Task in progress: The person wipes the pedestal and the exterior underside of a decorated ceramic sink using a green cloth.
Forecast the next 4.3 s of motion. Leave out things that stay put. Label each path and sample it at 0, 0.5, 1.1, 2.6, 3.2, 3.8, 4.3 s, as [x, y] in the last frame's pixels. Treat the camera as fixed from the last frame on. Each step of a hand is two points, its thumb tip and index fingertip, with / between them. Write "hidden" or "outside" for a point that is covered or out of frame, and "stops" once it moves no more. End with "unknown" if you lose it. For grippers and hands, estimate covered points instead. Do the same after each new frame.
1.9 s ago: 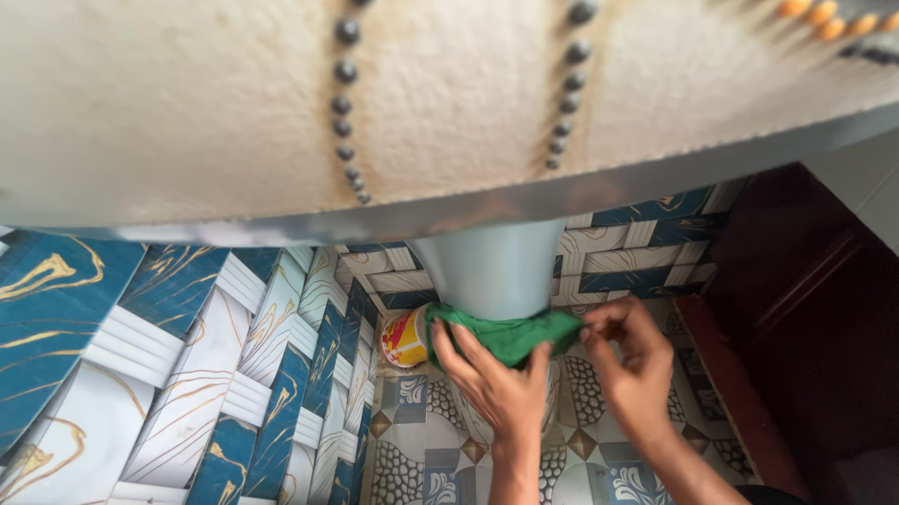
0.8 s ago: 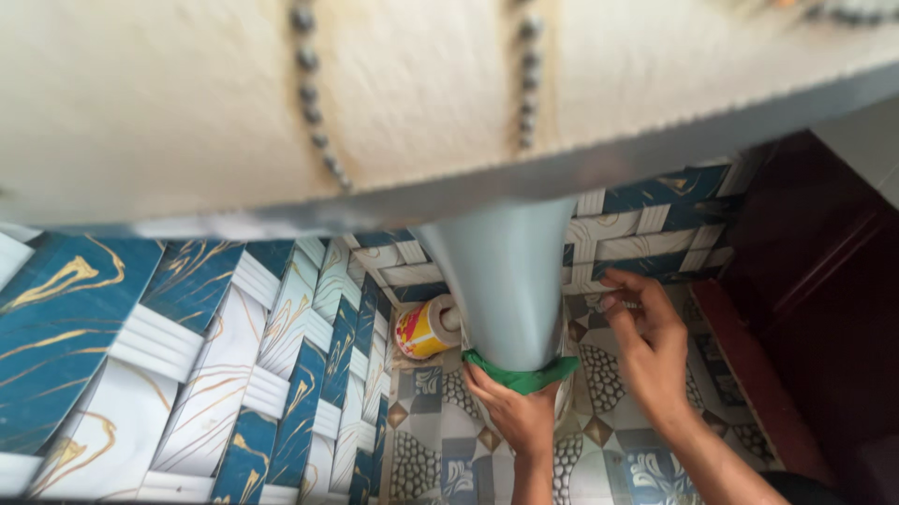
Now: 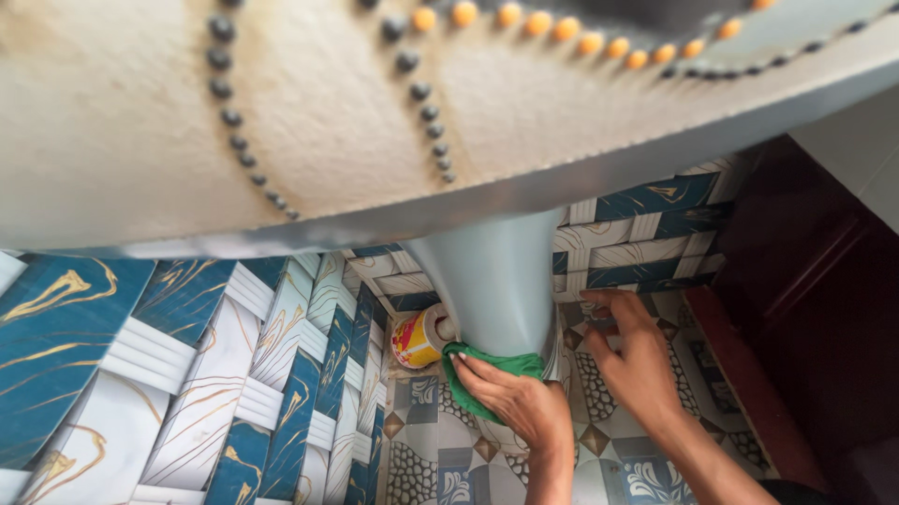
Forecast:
green cloth: [489, 373] [489, 368] [517, 364] [631, 316] [572, 327] [564, 362] [573, 249]
left hand: [534, 378]/[460, 354] [549, 376]/[474, 353] [525, 384]/[461, 342] [511, 430]/[489, 389] [507, 422]/[491, 381] [495, 398]/[459, 329] [491, 389]/[466, 328]
right hand: [592, 332]/[583, 292] [545, 372]/[532, 363] [569, 346]/[572, 330] [672, 344]/[635, 295] [580, 326]/[598, 291] [544, 394]/[558, 328] [595, 212]/[577, 212]

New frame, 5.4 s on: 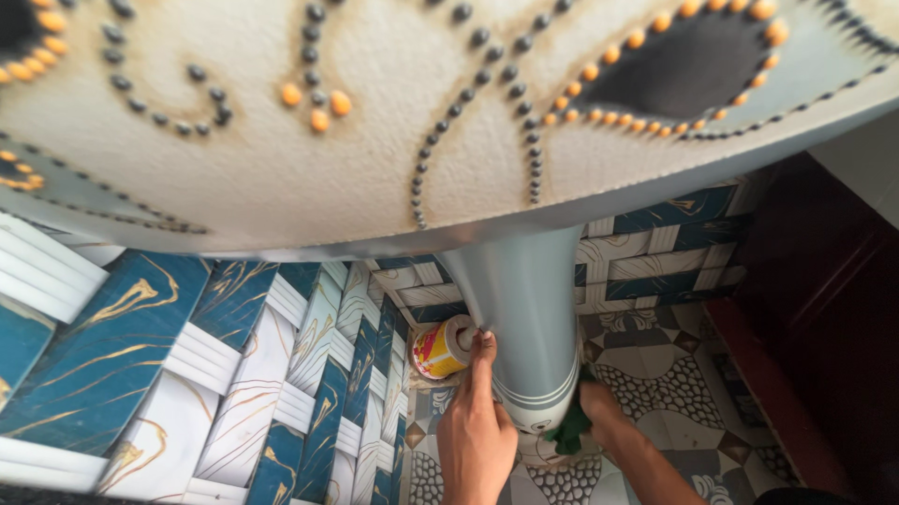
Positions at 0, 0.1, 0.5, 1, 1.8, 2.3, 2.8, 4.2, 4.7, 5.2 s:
green cloth: [570, 424] [575, 395] [582, 359] [572, 278] [580, 297] [568, 296] [567, 296] [522, 300] [498, 371] [456, 329]
left hand: [484, 404]/[481, 333] [485, 400]/[481, 330] [494, 403]/[470, 322] [500, 400]/[471, 325] [506, 405]/[475, 324] [499, 408]/[468, 330] [496, 405]/[467, 328] [470, 373]/[455, 331] [437, 366]/[430, 342] [408, 361]/[401, 343]
right hand: [577, 381]/[564, 389] [581, 354]/[566, 360] [586, 345]/[569, 344] [580, 286]/[565, 256] [583, 301]/[572, 267] [571, 299]/[571, 256] [569, 301]/[569, 256] [508, 332]/[521, 305] [500, 427]/[473, 397] [472, 386]/[460, 349]

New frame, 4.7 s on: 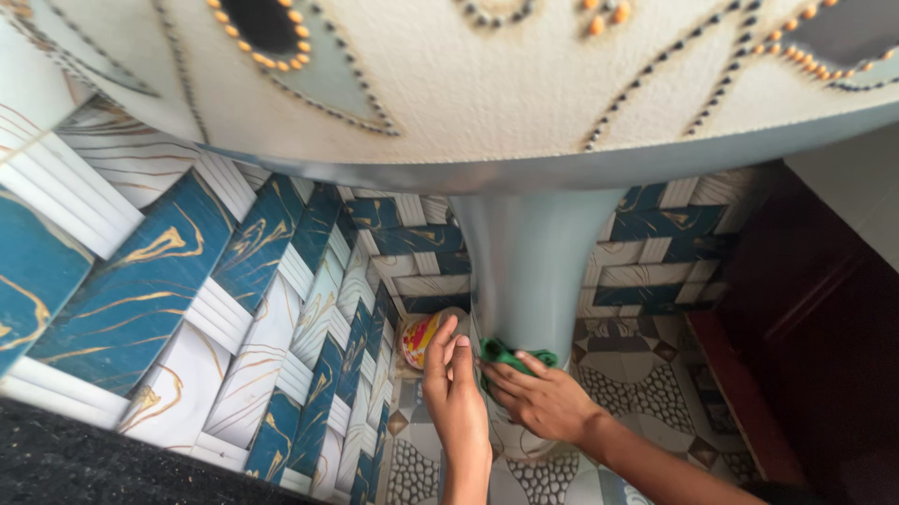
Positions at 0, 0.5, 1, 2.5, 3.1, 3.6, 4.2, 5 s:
green cloth: [511, 359] [472, 314] [477, 300] [468, 355] [467, 320] [476, 395] [483, 410] [486, 390]
left hand: [462, 343]/[455, 319] [435, 333]/[429, 316] [491, 330]/[472, 303] [466, 353]/[475, 342] [478, 327]/[470, 306] [487, 395]/[475, 398] [497, 397]/[490, 395] [520, 389]/[496, 380]
right hand: [507, 413]/[484, 380] [481, 371]/[473, 334] [499, 362]/[479, 340] [554, 315]/[597, 261] [549, 317]/[592, 260] [546, 311]/[591, 254] [550, 317]/[594, 254] [559, 313]/[591, 254]

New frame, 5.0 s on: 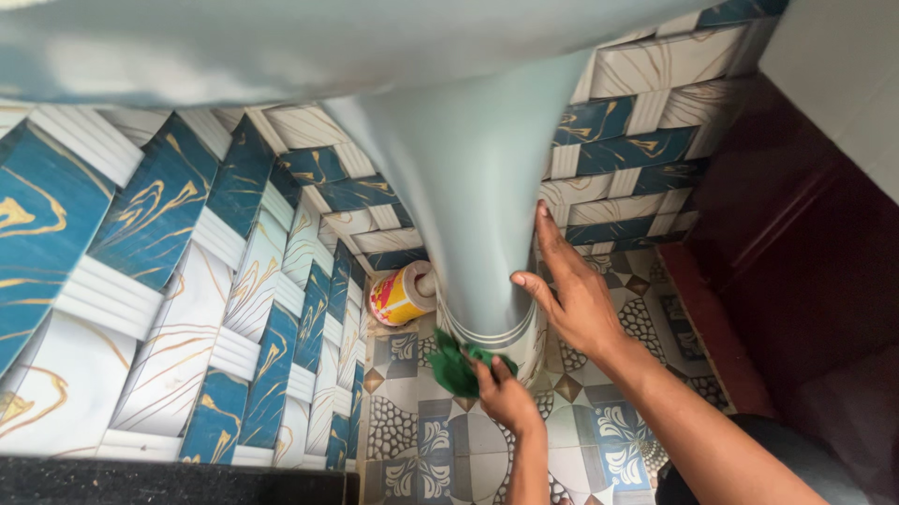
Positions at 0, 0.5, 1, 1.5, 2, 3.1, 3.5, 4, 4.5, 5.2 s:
green cloth: [461, 365] [456, 297] [525, 304] [546, 337] [555, 305] [543, 225] [546, 355] [547, 343] [550, 286] [548, 307]
left hand: [496, 360]/[471, 353] [497, 311]/[451, 309] [539, 334]/[532, 287] [515, 307]/[515, 291] [510, 316]/[505, 309] [525, 330]/[510, 311] [523, 338]/[512, 312] [522, 333]/[513, 310] [527, 323]/[512, 305] [523, 326]/[513, 313]
right hand: [513, 278]/[544, 205] [533, 296]/[535, 271] [546, 324]/[538, 282] [551, 357]/[570, 327] [543, 335]/[550, 299] [547, 282]/[542, 232] [538, 356]/[540, 349] [523, 361]/[545, 322] [506, 340]/[551, 303] [541, 316]/[553, 289]

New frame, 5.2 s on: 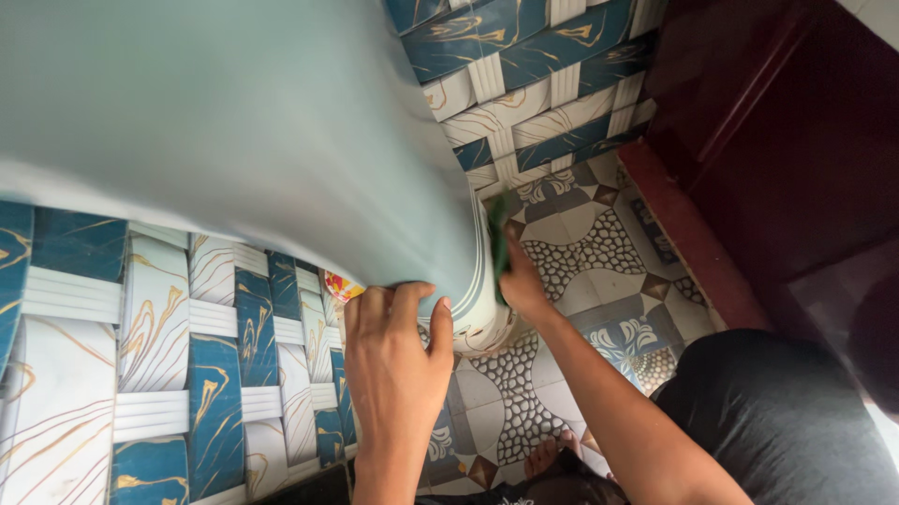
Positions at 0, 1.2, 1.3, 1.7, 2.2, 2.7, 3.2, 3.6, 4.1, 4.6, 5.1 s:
green cloth: [499, 245] [502, 289] [485, 286] [332, 284] [302, 301] [330, 253] [413, 324] [425, 314] [415, 337] [439, 331] [417, 322]
left hand: [442, 304]/[427, 291] [412, 300]/[408, 302] [412, 300]/[409, 299] [331, 312]/[328, 297] [377, 313]/[345, 295] [402, 269]/[375, 257] [411, 321]/[416, 314] [487, 297]/[456, 307] [482, 331]/[448, 343] [506, 311]/[484, 337] [473, 322]/[442, 321]
right hand: [493, 257]/[500, 223] [431, 318]/[485, 291] [401, 330]/[443, 275] [374, 330]/[335, 320] [401, 320]/[353, 295] [433, 241]/[438, 154] [390, 301]/[429, 167] [400, 297]/[433, 168] [403, 299]/[428, 175] [404, 293]/[436, 173] [406, 292]/[430, 172]

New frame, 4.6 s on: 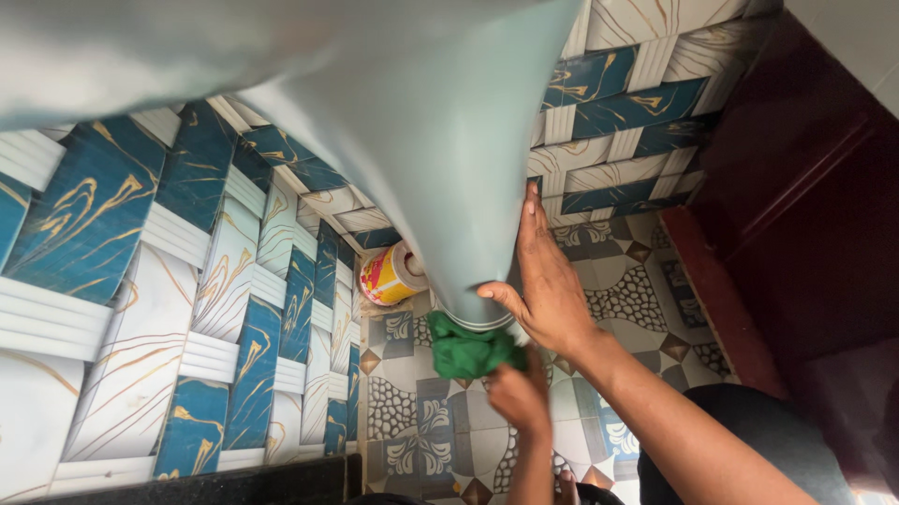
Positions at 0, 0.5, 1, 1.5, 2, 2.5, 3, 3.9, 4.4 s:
green cloth: [472, 349] [455, 336] [457, 337] [453, 333] [456, 329] [447, 336] [459, 329] [449, 326] [408, 240]
left hand: [538, 344]/[513, 365] [507, 347]/[478, 340] [495, 341]/[476, 349] [479, 347]/[476, 354] [507, 334]/[485, 336] [470, 340]/[462, 347] [513, 319]/[472, 323] [472, 326]/[456, 329] [532, 211]/[465, 209]
right hand: [480, 295]/[534, 200] [483, 295]/[531, 198] [480, 284]/[538, 188] [498, 268]/[536, 180] [510, 262]/[532, 180] [544, 230]/[555, 175] [544, 228]/[553, 179] [547, 238]/[553, 189] [565, 267]/[570, 218]

